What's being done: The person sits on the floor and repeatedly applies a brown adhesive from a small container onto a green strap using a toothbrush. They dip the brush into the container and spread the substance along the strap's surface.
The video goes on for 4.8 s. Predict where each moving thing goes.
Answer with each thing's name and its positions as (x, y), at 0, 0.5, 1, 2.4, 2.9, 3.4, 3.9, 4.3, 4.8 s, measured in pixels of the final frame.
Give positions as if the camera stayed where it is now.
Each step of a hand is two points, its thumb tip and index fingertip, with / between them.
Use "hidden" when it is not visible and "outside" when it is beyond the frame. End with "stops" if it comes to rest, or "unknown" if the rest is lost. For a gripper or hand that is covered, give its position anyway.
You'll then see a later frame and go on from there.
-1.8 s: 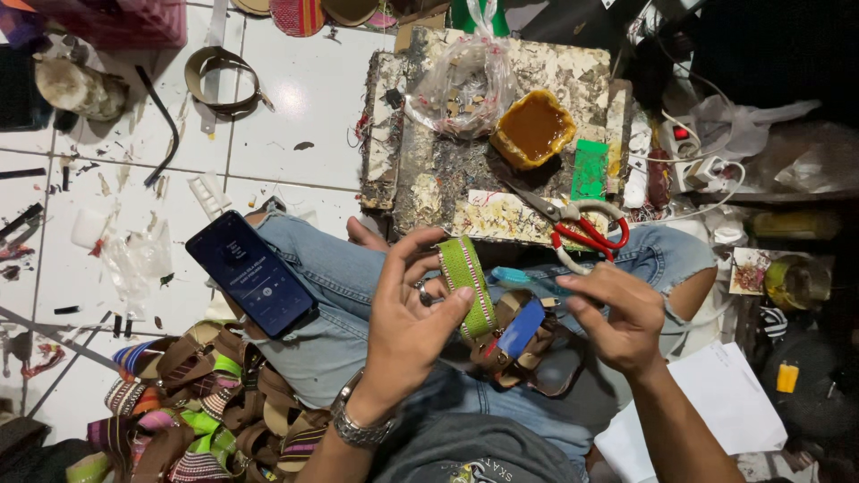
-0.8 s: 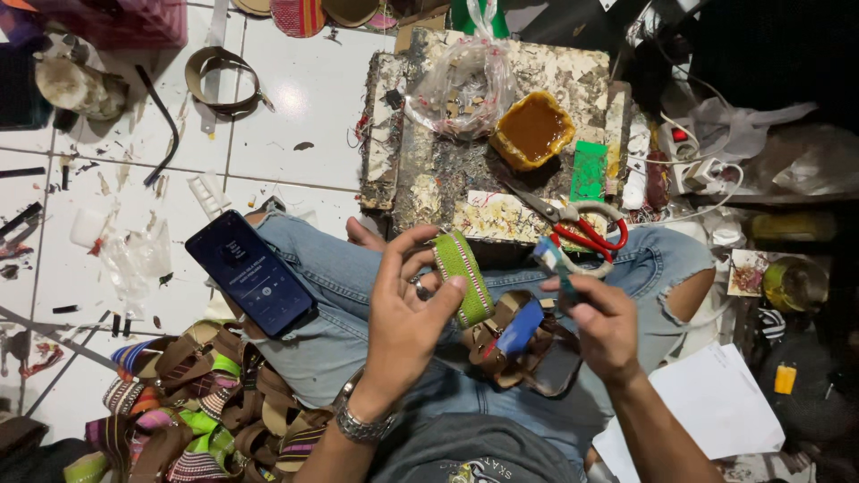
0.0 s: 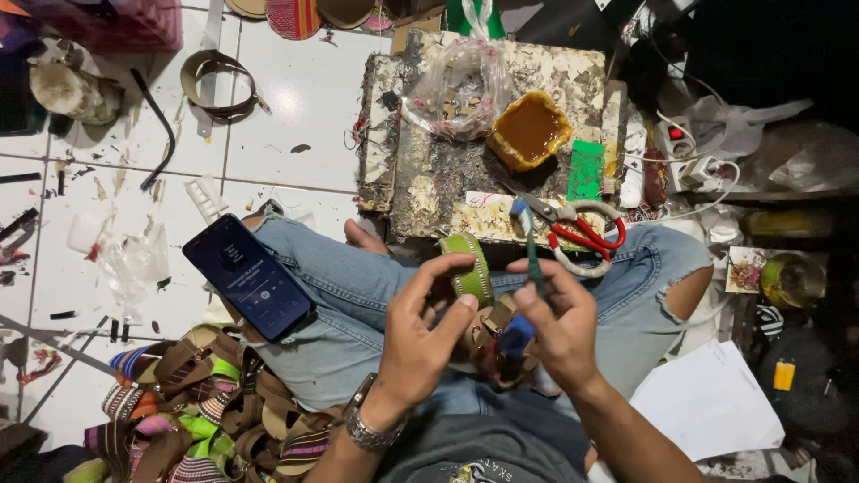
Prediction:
teal toothbrush: (532, 251) (571, 163) (572, 150) (569, 200) (606, 255) (521, 299) (516, 306) (542, 306) (550, 323)
green studded strap with buckle: (468, 271) (464, 270) (465, 268) (470, 270) (473, 279) (478, 290) (471, 288) (466, 285) (462, 285)
left hand: (472, 297)/(474, 263) (465, 293)/(453, 250) (462, 289)/(451, 244) (465, 287)/(450, 236) (475, 290)/(455, 242) (481, 292)/(460, 250) (475, 288)/(449, 243) (470, 286)/(445, 241) (465, 286)/(439, 241)
right hand: (519, 291)/(512, 272) (596, 196)/(593, 174) (598, 179)/(589, 164) (593, 233)/(591, 217) (624, 286)/(618, 267) (538, 324)/(528, 307) (535, 325)/(526, 306) (561, 322)/(554, 301) (570, 330)/(562, 315)

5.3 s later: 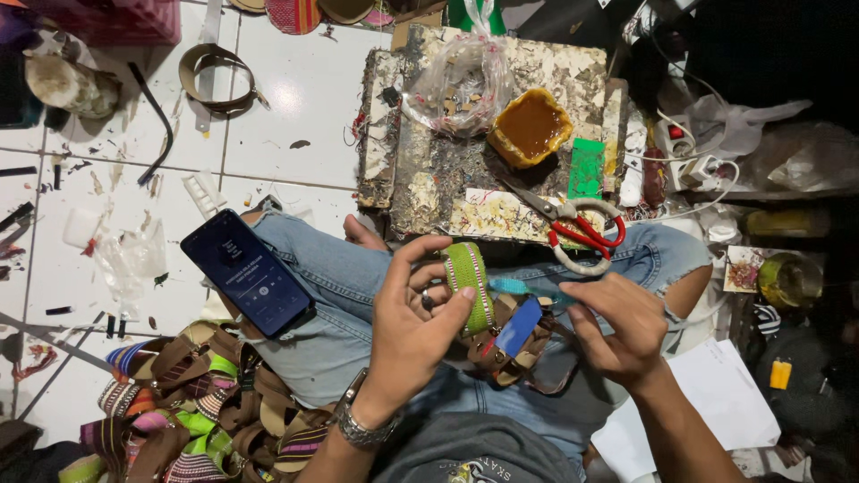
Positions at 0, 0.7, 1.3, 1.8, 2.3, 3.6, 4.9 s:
teal toothbrush: (537, 291) (553, 317) (541, 312) (529, 292) (537, 273) (538, 279) (537, 288)
green studded strap with buckle: (467, 286) (465, 283) (463, 282) (474, 274) (479, 268) (470, 282) (466, 280)
left hand: (473, 292)/(449, 244) (467, 285)/(442, 238) (463, 293)/(432, 230) (477, 294)/(446, 231) (483, 300)/(470, 252) (476, 297)/(455, 243) (474, 294)/(437, 232)
right hand: (574, 304)/(567, 288) (590, 322)/(578, 308) (560, 320)/(551, 304) (498, 319)/(506, 302) (503, 306)/(505, 302) (566, 294)/(553, 273) (566, 298)/(554, 279)

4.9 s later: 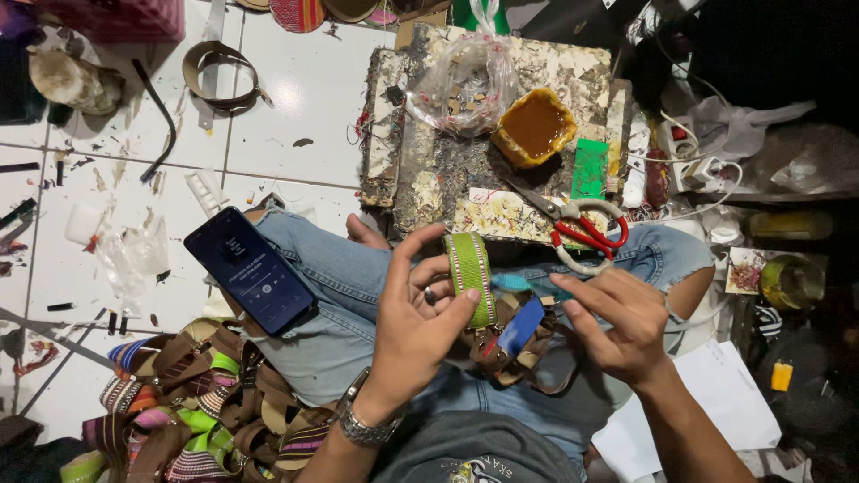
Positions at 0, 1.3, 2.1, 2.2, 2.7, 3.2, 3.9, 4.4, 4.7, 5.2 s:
teal toothbrush: (540, 287) (546, 306) (538, 312) (539, 319) (522, 309) (534, 298) (556, 282) (542, 261) (535, 252) (573, 197)
green studded strap with buckle: (470, 279) (467, 281) (461, 277) (460, 276) (465, 278) (464, 278) (464, 273) (478, 256) (470, 251) (455, 249)
left hand: (477, 293)/(441, 231) (469, 292)/(424, 221) (465, 288)/(418, 217) (463, 285)/(416, 217) (467, 288)/(421, 216) (465, 285)/(422, 218) (449, 272)/(424, 221) (481, 297)/(467, 245) (479, 287)/(478, 264) (465, 277)/(460, 246)
right hand: (569, 297)/(557, 278) (560, 315)/(544, 292) (570, 314)/(555, 295) (570, 321)/(556, 302) (540, 320)/(522, 297) (550, 307)/(538, 285) (517, 329)/(516, 292) (498, 293)/(499, 291) (493, 288)/(493, 282) (597, 233)/(590, 211)

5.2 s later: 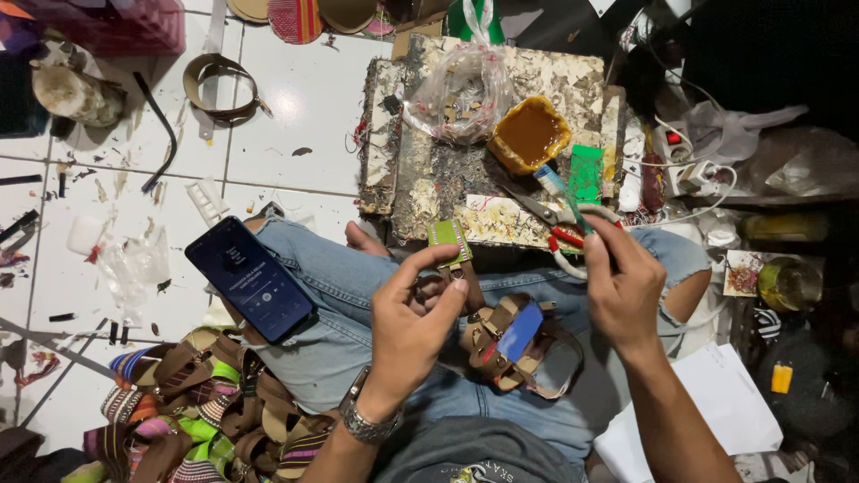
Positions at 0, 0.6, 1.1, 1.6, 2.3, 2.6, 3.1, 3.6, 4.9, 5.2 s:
teal toothbrush: (569, 203) (557, 152) (575, 156) (587, 190) (527, 279) (528, 279) (533, 282) (539, 283) (537, 279) (539, 298)
left hand: (463, 283)/(457, 252) (466, 286)/(462, 255) (463, 280)/(459, 249) (467, 281)/(460, 245) (479, 295)/(472, 252) (476, 293)/(468, 251) (476, 296)/(470, 254) stops
right hand: (593, 237)/(586, 216) (580, 179)/(576, 165) (600, 186)/(595, 169) (617, 224)/(612, 204) (555, 296)/(548, 281) (555, 295)/(550, 281) (560, 289)/(556, 281) (569, 293)/(562, 281) (569, 290)/(564, 281) (573, 302)/(561, 287)

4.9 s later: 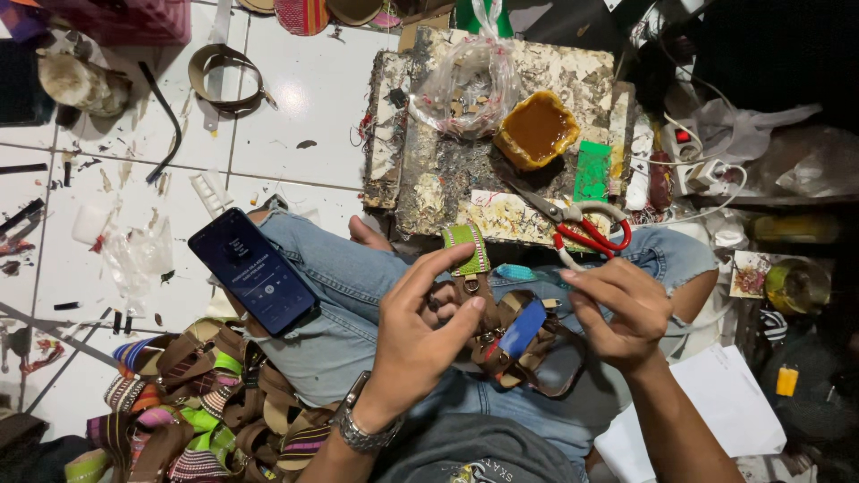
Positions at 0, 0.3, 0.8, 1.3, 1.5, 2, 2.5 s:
teal toothbrush: (541, 276) (543, 296) (545, 306) (532, 282) (537, 272) (545, 260) (542, 274)
left hand: (480, 298)/(475, 249) (478, 297)/(476, 252) (475, 293)/(470, 245) (472, 289)/(472, 240) (473, 298)/(475, 245) (440, 290)/(445, 272) (431, 272)/(448, 254)
right hand: (573, 288)/(568, 279) (577, 301)/(566, 286) (579, 308)/(566, 296) (501, 309)/(503, 304) (499, 302)/(501, 301) (505, 293)/(506, 287) (500, 294)/(506, 288)

